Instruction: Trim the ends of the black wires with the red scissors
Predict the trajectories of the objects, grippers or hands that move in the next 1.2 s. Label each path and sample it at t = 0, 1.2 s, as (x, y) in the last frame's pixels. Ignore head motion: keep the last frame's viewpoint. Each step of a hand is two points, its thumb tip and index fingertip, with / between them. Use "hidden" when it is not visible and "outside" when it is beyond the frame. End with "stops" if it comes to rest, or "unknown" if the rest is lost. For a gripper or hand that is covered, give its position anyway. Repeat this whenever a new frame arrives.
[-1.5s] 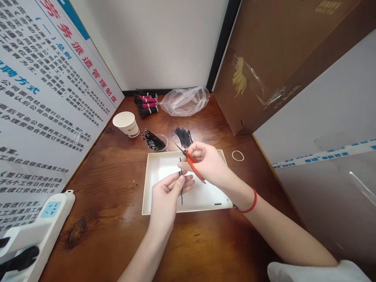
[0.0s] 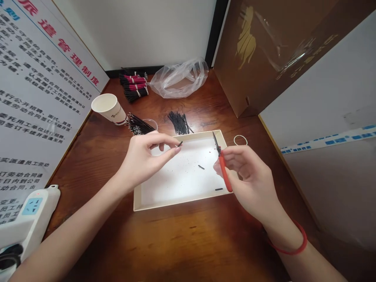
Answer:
red scissors: (222, 162) (209, 171)
right hand: (216, 165)/(218, 156) (206, 169)/(208, 163)

